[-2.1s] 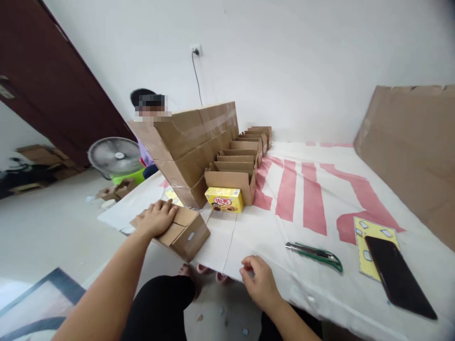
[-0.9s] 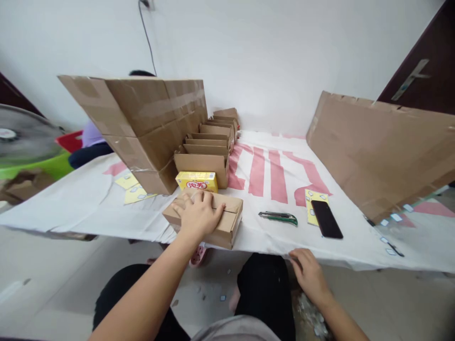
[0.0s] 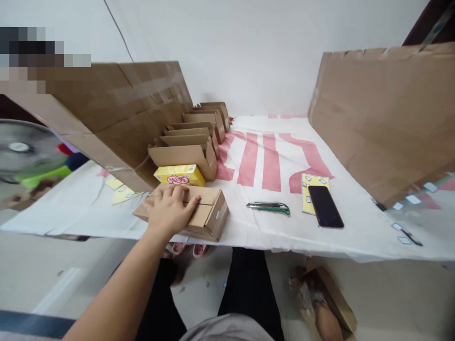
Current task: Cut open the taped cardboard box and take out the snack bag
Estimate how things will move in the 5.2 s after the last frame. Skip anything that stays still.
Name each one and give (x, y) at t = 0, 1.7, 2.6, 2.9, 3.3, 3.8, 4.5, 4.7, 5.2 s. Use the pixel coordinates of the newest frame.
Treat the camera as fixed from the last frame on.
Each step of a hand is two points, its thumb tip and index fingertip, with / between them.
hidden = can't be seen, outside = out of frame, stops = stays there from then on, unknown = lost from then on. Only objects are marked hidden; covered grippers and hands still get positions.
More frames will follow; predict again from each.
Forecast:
small taped cardboard box: (191, 213) (175, 210) (172, 211) (175, 210) (178, 208) (177, 207) (175, 209) (178, 208) (179, 210)
green utility knife: (269, 207) (266, 209) (157, 188) (159, 189) (201, 188) (265, 209) (190, 214) stops
left hand: (196, 194)/(187, 192) (151, 201)/(165, 186) (152, 201)/(165, 186) (153, 202)/(167, 187) (154, 202)/(167, 187) (150, 201)/(164, 181) (146, 200)/(162, 184) (148, 200)/(163, 185) (154, 200)/(165, 186)
right hand: (316, 307)/(311, 309) (267, 206)/(264, 199) (176, 187)/(164, 188) (178, 189)/(168, 190) (222, 184)/(204, 187) (268, 212)/(262, 203) (184, 182)/(186, 184) (178, 184)/(180, 188) (175, 183)/(178, 189)

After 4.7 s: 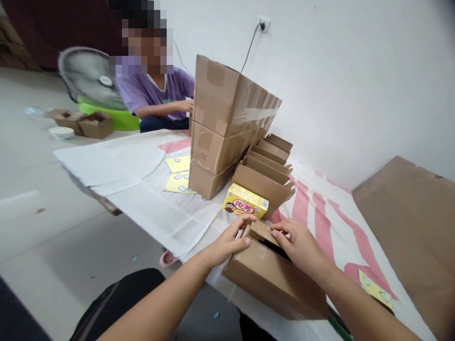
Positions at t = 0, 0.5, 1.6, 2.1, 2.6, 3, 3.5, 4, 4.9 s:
left hand: (252, 241)/(257, 221) (251, 240)/(256, 222) (251, 241)/(256, 221) (253, 240)/(259, 220) (253, 241)/(255, 219) (253, 242)/(249, 243) stops
right hand: (275, 231)/(270, 234) (270, 226)/(270, 234) (297, 265)/(303, 265) unknown

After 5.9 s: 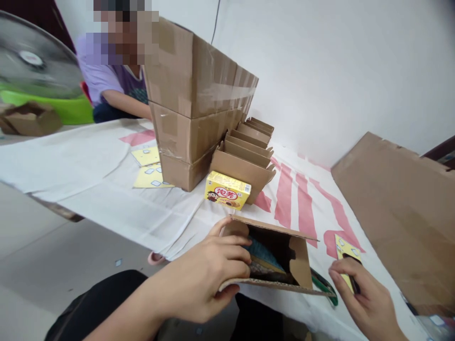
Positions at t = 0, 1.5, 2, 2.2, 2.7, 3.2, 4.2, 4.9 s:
small taped cardboard box: (269, 260) (271, 248) (269, 245) (275, 255) (268, 245) (272, 235) (259, 228) (259, 229)
blue and white snack bag: (263, 260) (255, 248) (255, 238) (266, 232) (311, 227) (338, 214) (330, 165) (301, 170)
left hand: (239, 285)/(250, 293) (243, 265)/(244, 265) (242, 257)/(243, 256) (241, 256)/(239, 257) (240, 243)/(236, 243) (240, 236)/(245, 231) (221, 225)/(228, 225) (280, 170)/(268, 141)
right hand: (332, 276)/(330, 275) (286, 258)/(281, 254) (277, 237)/(276, 239) (291, 224)/(291, 229) (346, 217)/(341, 226) (381, 211)/(371, 218) (369, 161)/(358, 170) (330, 160)/(320, 169)

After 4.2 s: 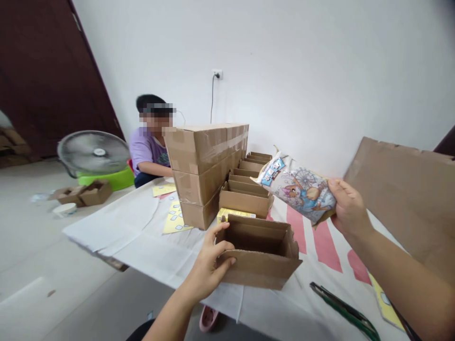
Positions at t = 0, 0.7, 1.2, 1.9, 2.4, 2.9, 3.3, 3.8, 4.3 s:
small taped cardboard box: (257, 253) (258, 254) (258, 254) (258, 254) (258, 254) (235, 236) (233, 236) (235, 232) (240, 219)
blue and white snack bag: (299, 189) (285, 195) (265, 179) (292, 193) (298, 297) (239, 277) (230, 273) (233, 267) (240, 250)
left hand: (228, 255)/(233, 255) (266, 200)/(256, 177) (258, 179)/(250, 176) (280, 202)/(270, 184) (275, 325)/(266, 281) (227, 284)/(220, 267) (220, 275)/(210, 251) (218, 270)/(214, 253) (226, 253)/(224, 238)
right hand: (327, 180)/(324, 188) (305, 183)/(303, 191) (285, 185)/(283, 182) (304, 203)/(299, 191) unknown

